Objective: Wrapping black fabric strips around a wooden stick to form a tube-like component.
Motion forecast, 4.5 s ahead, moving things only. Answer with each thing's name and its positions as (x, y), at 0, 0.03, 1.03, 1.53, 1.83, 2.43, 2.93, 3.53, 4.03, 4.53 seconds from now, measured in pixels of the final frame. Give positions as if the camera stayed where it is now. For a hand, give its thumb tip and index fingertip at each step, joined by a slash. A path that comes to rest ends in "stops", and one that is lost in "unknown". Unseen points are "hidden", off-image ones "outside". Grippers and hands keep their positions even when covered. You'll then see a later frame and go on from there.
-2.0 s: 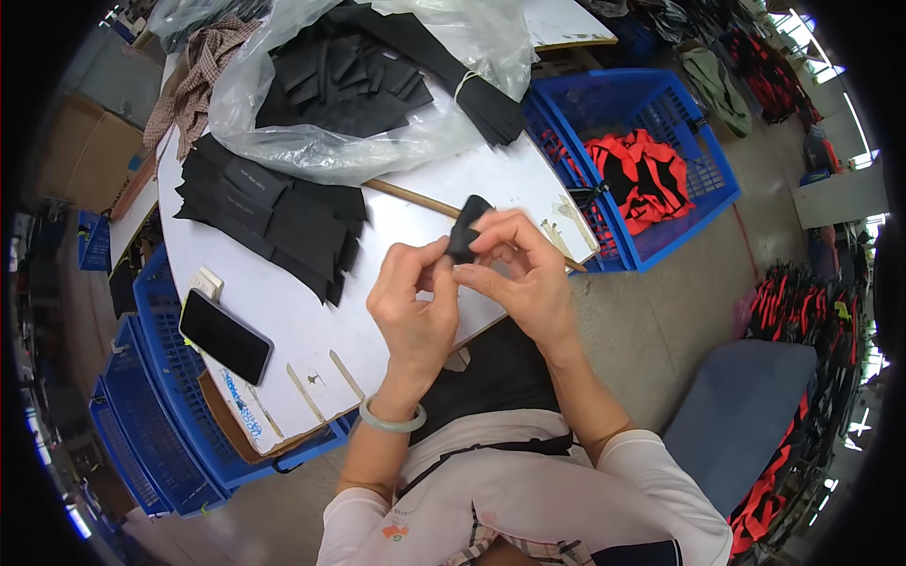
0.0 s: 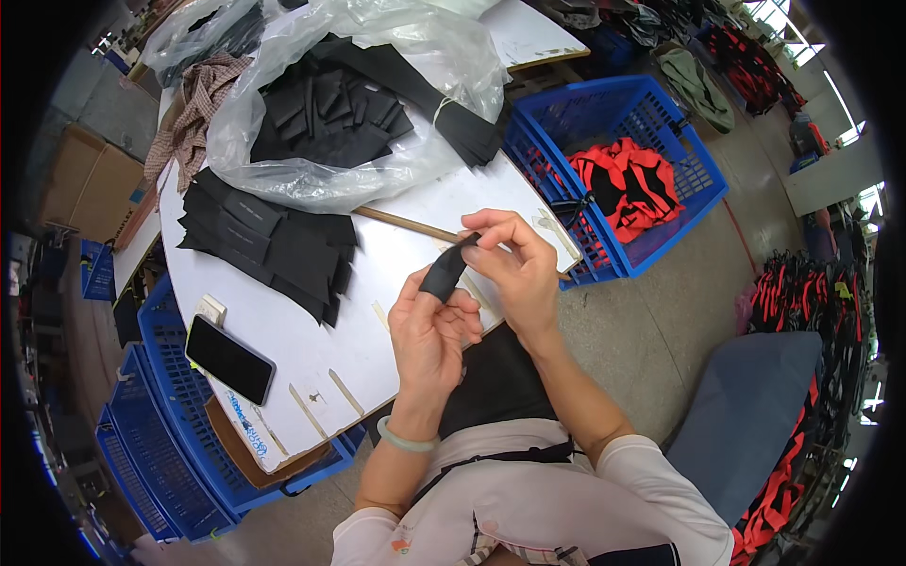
short black fabric sleeve: (447, 269) (449, 270) (429, 287) (405, 293) (382, 317) (400, 293) (398, 302) (371, 299) (387, 300) (397, 313)
left hand: (435, 283)/(446, 266) (433, 283)/(445, 265) (395, 286)/(415, 264) (337, 282)/(395, 261) (416, 316)/(410, 354) (365, 252)/(389, 277) (362, 258)/(388, 294) (337, 250)/(364, 284) (354, 253)/(379, 286) (363, 247)/(377, 286)
right hand: (472, 252)/(483, 246) (473, 256)/(484, 250) (453, 286)/(449, 318) (427, 301)/(417, 337) (424, 337)/(412, 374) (407, 313)/(413, 335) (414, 312)/(415, 302) (431, 333)/(411, 330) (411, 320)/(399, 302) (423, 343)/(410, 323)

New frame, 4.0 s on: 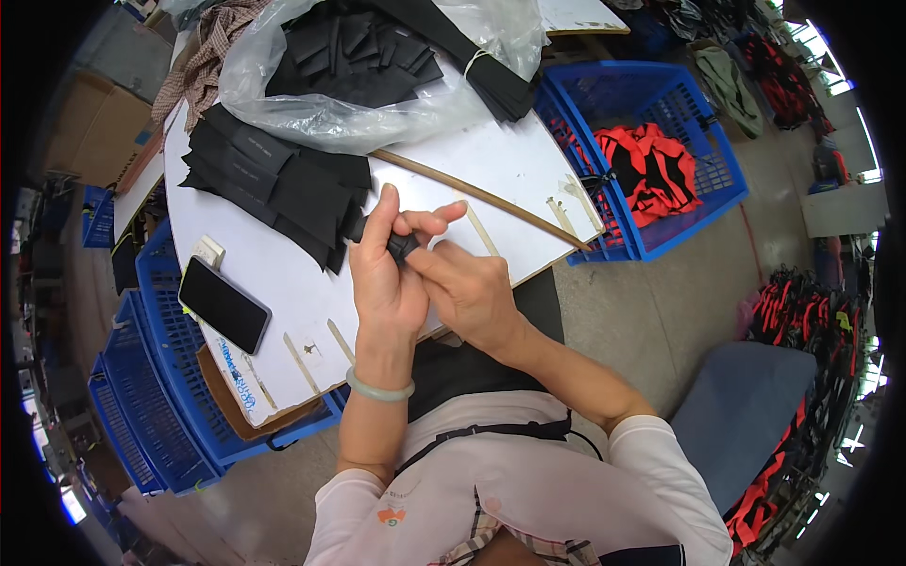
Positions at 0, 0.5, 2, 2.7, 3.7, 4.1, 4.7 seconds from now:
short black fabric sleeve: (401, 248) (408, 263) (335, 207) (378, 178) (349, 169) (339, 184) (451, 216)
wooden stick: (484, 197) (484, 197) (468, 252) (394, 187) (404, 209) (483, 197) (480, 186)
left hand: (370, 194)/(393, 231) (380, 188)/(391, 231) (297, 158)/(319, 196) (403, 153)/(423, 217) (299, 158)/(376, 166) (340, 153)/(346, 199) (433, 219)/(456, 238)
right hand: (424, 272)/(413, 251) (432, 299)/(420, 276) (588, 316)/(589, 308) (489, 288)/(490, 293) (496, 307)/(490, 325) (567, 230)/(575, 222) (478, 163)/(468, 166)

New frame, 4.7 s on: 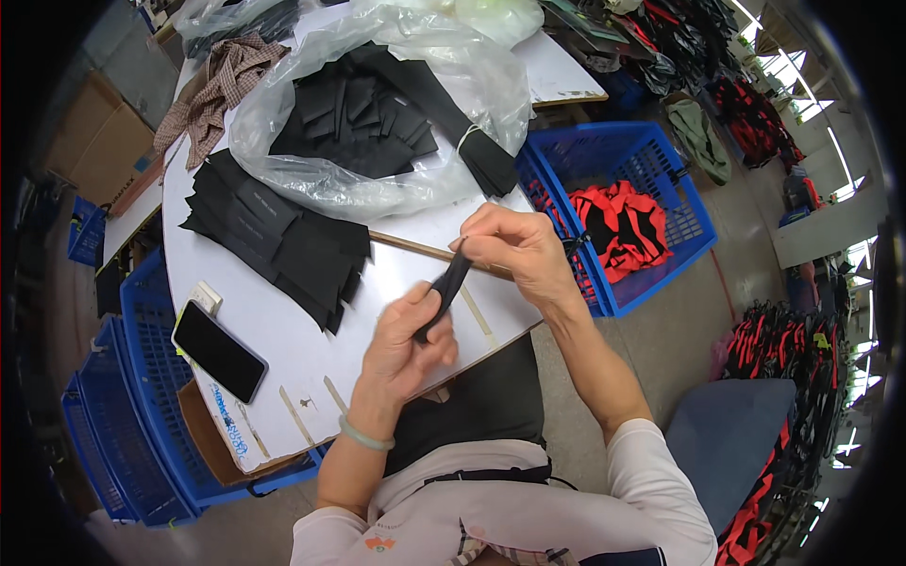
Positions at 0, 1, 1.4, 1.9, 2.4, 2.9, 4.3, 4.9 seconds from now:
short black fabric sleeve: (446, 290) (411, 270) (408, 284) (450, 272) (446, 331) (429, 316) (392, 268) (414, 259)
long black fabric strip: hidden hidden (443, 114) (512, 168) (500, 316) (523, 303) (453, 330) (472, 340)
left hand: (429, 292)/(449, 309) (399, 244)/(430, 237) (415, 260)/(435, 249) (484, 264)/(494, 218) (468, 313)/(474, 289) (425, 284)/(450, 281) (407, 247)/(407, 257) (463, 265)/(457, 271)
right hand: (471, 244)/(462, 246) (477, 139)/(485, 130) (435, 113)/(446, 99) (546, 197)/(564, 197) (488, 307)/(497, 292) (496, 296)/(502, 290) (445, 354)/(435, 315) (463, 357)/(453, 323)

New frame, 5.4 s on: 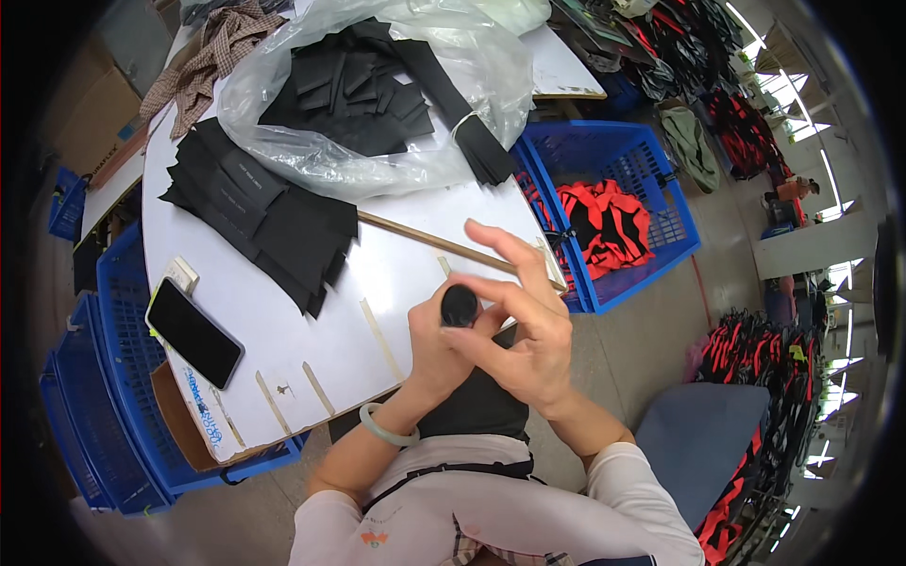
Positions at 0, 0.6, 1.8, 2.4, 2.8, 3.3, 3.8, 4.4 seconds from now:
short black fabric sleeve: (457, 306) (474, 324) (479, 336) (476, 349) (490, 351) (483, 340) (483, 362) (491, 400)
long black fabric strip: hidden hidden (475, 306) (475, 302) (476, 305) (510, 343) (502, 372) (488, 381)
left hand: (501, 309)/(473, 323) (525, 331)/(504, 342) (506, 311)/(481, 315) (514, 316)/(473, 334) (523, 336)/(490, 347) (515, 339)/(485, 336) (534, 370)/(508, 343) (498, 391)/(522, 400)
right hand: (462, 322)/(473, 280) (490, 298)/(477, 285) (491, 348)/(502, 332) (497, 386)/(516, 349) (499, 377)/(508, 343) (488, 379)/(495, 341) (509, 406)/(523, 339) (490, 303)/(496, 304)

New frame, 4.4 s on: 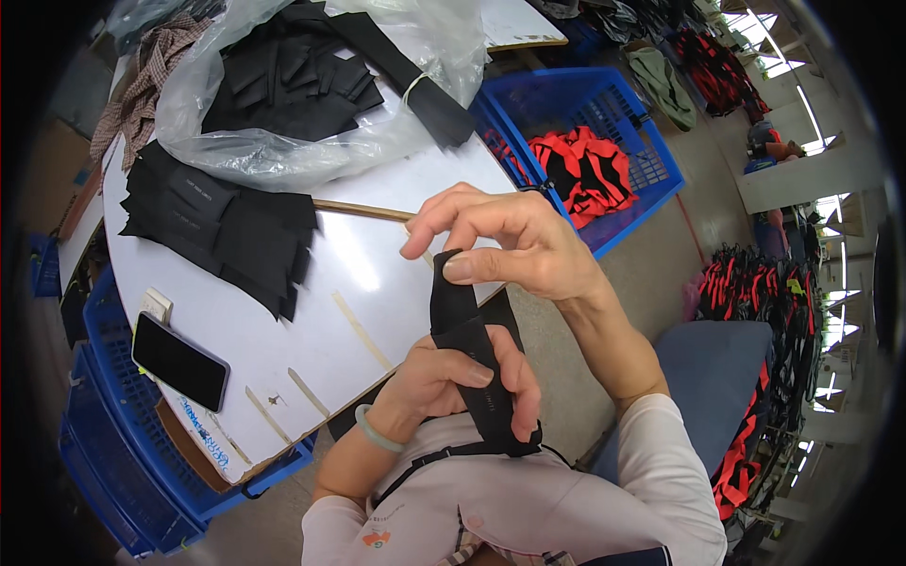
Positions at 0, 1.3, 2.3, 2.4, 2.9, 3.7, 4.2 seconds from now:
short black fabric sleeve: (480, 382) (480, 301) (459, 218) (455, 223) (211, 201) (201, 192) (201, 192)
long black fabric strip: (474, 361) (479, 293) (458, 206) (454, 210) (210, 201) stops
short black fabric sleeve: hidden hidden hidden hidden hidden (356, 100) (393, 201)
left hand: (483, 375)/(511, 382) (502, 277)/(531, 293) (474, 307)/(473, 262) (471, 321)/(456, 253) (267, 285)/(209, 263) (247, 225)/(206, 204) (367, 202)/(391, 195)
right hand: (458, 279)/(465, 279) (456, 217)/(460, 235) (449, 155)/(447, 157) (444, 158)/(440, 158) (164, 177)/(195, 170) (354, 117)/(370, 103) (467, 204)/(455, 187)

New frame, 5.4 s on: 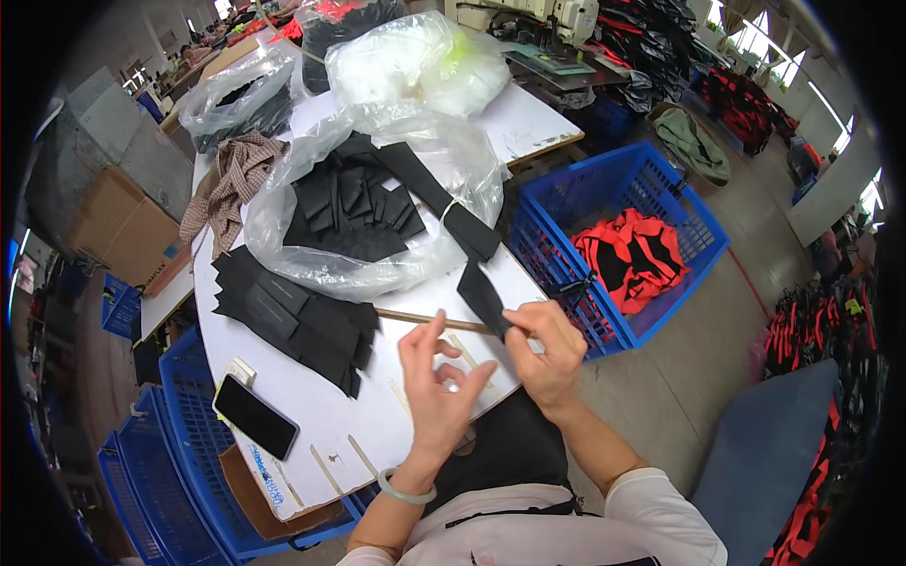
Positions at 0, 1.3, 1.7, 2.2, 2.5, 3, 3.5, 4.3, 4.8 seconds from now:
short black fabric sleeve: (484, 299) (427, 318) (422, 322) (434, 301) (426, 352) (417, 344) (426, 346) (418, 349) (416, 351)
left hand: (490, 368)/(447, 314) (452, 353)/(458, 348) (451, 363)/(436, 341) (434, 345)/(439, 331) (415, 361)/(424, 359) (421, 376)/(427, 367) (446, 376)/(451, 373) (418, 369)/(426, 381) (397, 358)/(406, 368)
right hand: (521, 325)/(519, 315) (471, 335)/(462, 316) (466, 339)/(461, 324) (463, 330)/(472, 298) (455, 352)/(450, 323) (452, 364)/(445, 332) (464, 356)/(466, 332) (461, 379)/(448, 347) (429, 358)/(425, 325)

